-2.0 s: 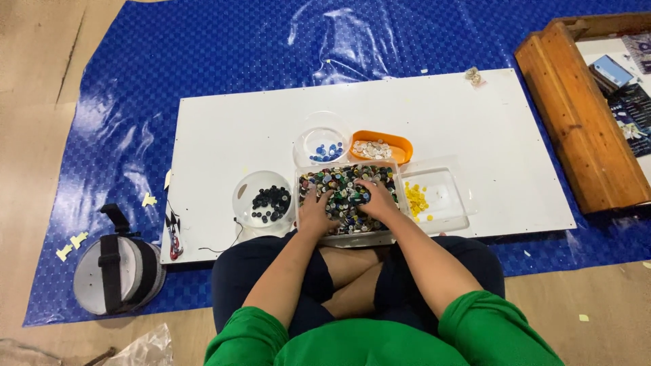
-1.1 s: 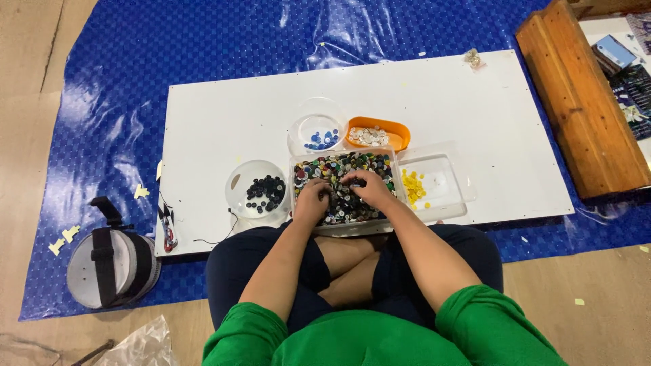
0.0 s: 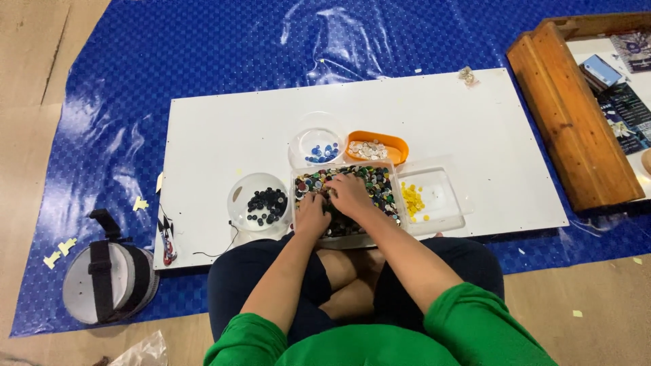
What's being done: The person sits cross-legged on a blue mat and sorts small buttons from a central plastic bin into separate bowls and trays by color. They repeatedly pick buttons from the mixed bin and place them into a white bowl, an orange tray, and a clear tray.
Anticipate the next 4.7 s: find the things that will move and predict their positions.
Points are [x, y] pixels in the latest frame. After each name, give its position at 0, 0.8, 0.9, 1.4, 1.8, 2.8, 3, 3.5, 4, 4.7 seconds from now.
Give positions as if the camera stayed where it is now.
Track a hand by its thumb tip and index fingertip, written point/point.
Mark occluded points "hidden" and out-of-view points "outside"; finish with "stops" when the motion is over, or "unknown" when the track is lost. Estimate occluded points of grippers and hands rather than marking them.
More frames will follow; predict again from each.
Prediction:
small white button: hidden hidden hidden hidden hidden hidden [376, 209] [368, 200] [380, 169] [380, 144]
left hand: [326, 213]/[324, 207] [334, 219]/[333, 194] [335, 220]/[336, 194] [331, 208]/[334, 206] [328, 206]/[331, 203] [331, 208]/[331, 206] [329, 207]/[331, 206] [330, 208]/[330, 206] [330, 208]/[331, 205] [348, 223]/[341, 202]
right hand: [332, 190]/[327, 188] [359, 194]/[355, 183] [356, 198]/[352, 188] [369, 219]/[363, 200] [368, 194]/[362, 187] [373, 216]/[376, 216] [373, 215]/[374, 218] [374, 196]/[372, 200] [385, 171]/[383, 172] [383, 143]/[384, 145]

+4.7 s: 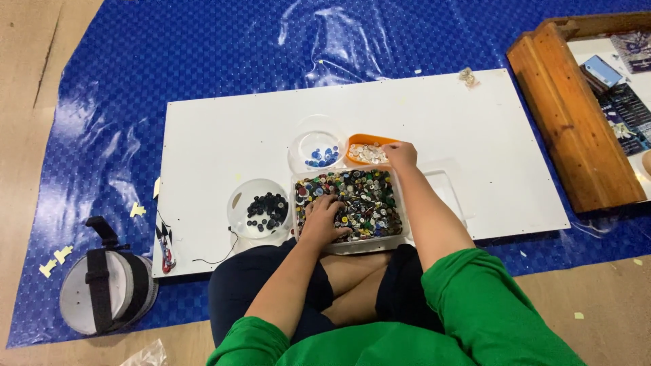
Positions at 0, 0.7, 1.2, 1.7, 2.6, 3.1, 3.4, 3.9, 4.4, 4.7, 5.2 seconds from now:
left hand: [349, 229]/[342, 208] [352, 232]/[333, 195] [340, 223]/[334, 191] [331, 213]/[330, 194] [322, 206]/[324, 196] [326, 209]/[326, 203] [328, 208]/[328, 204] [334, 209]/[320, 192] [347, 227]/[333, 195] [341, 227]/[331, 196] [339, 224]/[337, 209]
right hand: [384, 147]/[385, 148] [370, 226]/[379, 201] [357, 217]/[348, 197] [361, 203]/[360, 191] [364, 210]/[361, 206] [360, 212]/[357, 205] [369, 205]/[375, 187] [361, 200]/[374, 181] [346, 211]/[345, 187] [338, 219]/[334, 208] [343, 222]/[347, 219]

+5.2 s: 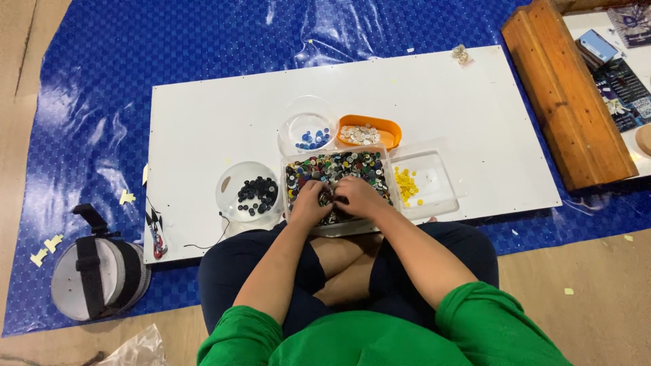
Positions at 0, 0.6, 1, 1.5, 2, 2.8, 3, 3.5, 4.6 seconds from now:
small white button: hidden hidden hidden hidden hidden hidden hidden [350, 175] [377, 136]
left hand: [330, 205]/[328, 189] [336, 205]/[325, 178] [336, 211]/[329, 181] [332, 206]/[330, 197] [322, 190]/[325, 188] [314, 181]/[318, 179] [314, 180]/[319, 179] [312, 181]/[316, 182] [321, 183]/[322, 189]
right hand: [335, 203]/[338, 199] [343, 184]/[349, 169] [334, 201]/[330, 190] [352, 188]/[345, 189] [362, 182]/[355, 178] [329, 209]/[330, 201] [327, 208]/[330, 203] [350, 177]/[350, 176] [376, 137]/[377, 137]

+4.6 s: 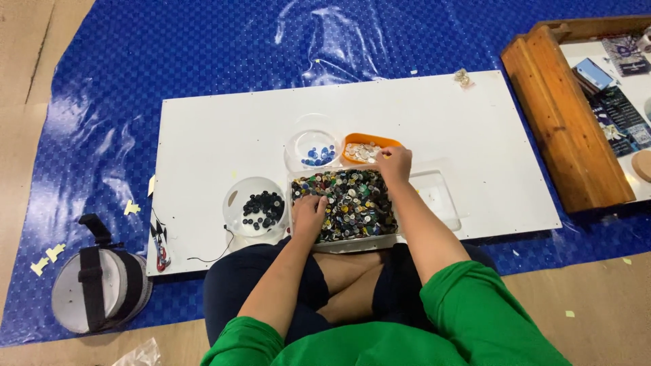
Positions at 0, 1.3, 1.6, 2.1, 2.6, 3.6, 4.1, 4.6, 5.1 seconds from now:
small black button: hidden hidden hidden hidden hidden hidden [333, 188] [319, 191] [274, 197]
left hand: [324, 197]/[325, 203] [342, 216]/[324, 193] [338, 223]/[327, 197] [325, 210]/[327, 203] [323, 205]/[327, 200] [338, 189]/[341, 190] [334, 190]/[333, 188] [323, 194]/[321, 191] [272, 204]/[275, 202]
right hand: [380, 153]/[381, 153] [363, 234]/[348, 222] [346, 226]/[342, 216] [352, 210]/[355, 187] [354, 211]/[350, 204] [359, 201]/[358, 197] [359, 198]/[359, 196] [356, 197]/[354, 195] [347, 206]/[345, 199]

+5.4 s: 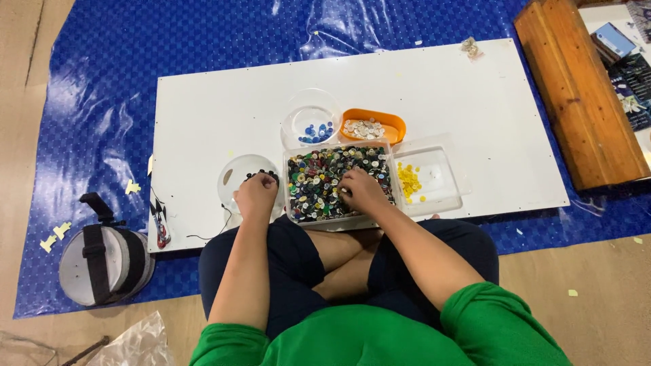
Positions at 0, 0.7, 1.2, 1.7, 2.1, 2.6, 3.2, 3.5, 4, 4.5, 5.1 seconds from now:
small yellow button: hidden hidden [393, 163] [407, 172] [408, 170] hidden hidden hidden hidden hidden hidden
small yellow button: hidden hidden hidden hidden hidden hidden hidden [351, 194] [397, 160] [418, 174] [413, 175]
left hand: [271, 187]/[273, 186] [275, 186]/[274, 184] [287, 184]/[286, 184] [318, 204]/[321, 195] [316, 202]/[315, 188] [315, 195]/[318, 192] [329, 202]/[333, 192] [325, 201]/[329, 194] [327, 204]/[319, 180] [315, 195]/[317, 187] [329, 201]/[330, 197]
right hand: [342, 193]/[341, 189] [345, 189]/[345, 190] [396, 167]/[392, 168] [407, 172]/[404, 171] [414, 170]/[411, 167] [349, 197]/[348, 196] [344, 194]/[349, 198] [353, 194]/[357, 195] [395, 164]/[394, 160] [421, 176]/[425, 175] [417, 175]/[424, 174]

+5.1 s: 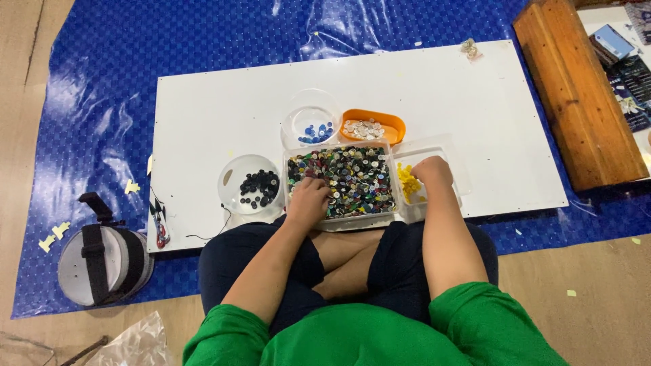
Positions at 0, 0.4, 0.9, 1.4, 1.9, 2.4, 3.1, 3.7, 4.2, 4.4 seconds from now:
small black button: hidden hidden hidden [308, 174] [276, 182] [278, 185] hidden hidden hidden hidden
left hand: [328, 199]/[329, 195] [344, 200]/[347, 192] [342, 192]/[343, 189] [307, 175]/[305, 173] [276, 186]/[271, 189] [277, 189]/[272, 192] [265, 176]/[262, 177] [317, 203]/[319, 191] [312, 198]/[321, 183] [316, 201]/[321, 189]
right hand: [416, 174]/[423, 173] [403, 171]/[412, 174] [403, 175]/[408, 179] [379, 167]/[379, 164] [354, 172]/[362, 152] [325, 202]/[329, 167] [349, 193]/[350, 192] [339, 191]/[336, 176] [330, 198]/[322, 196] [335, 196]/[332, 193]

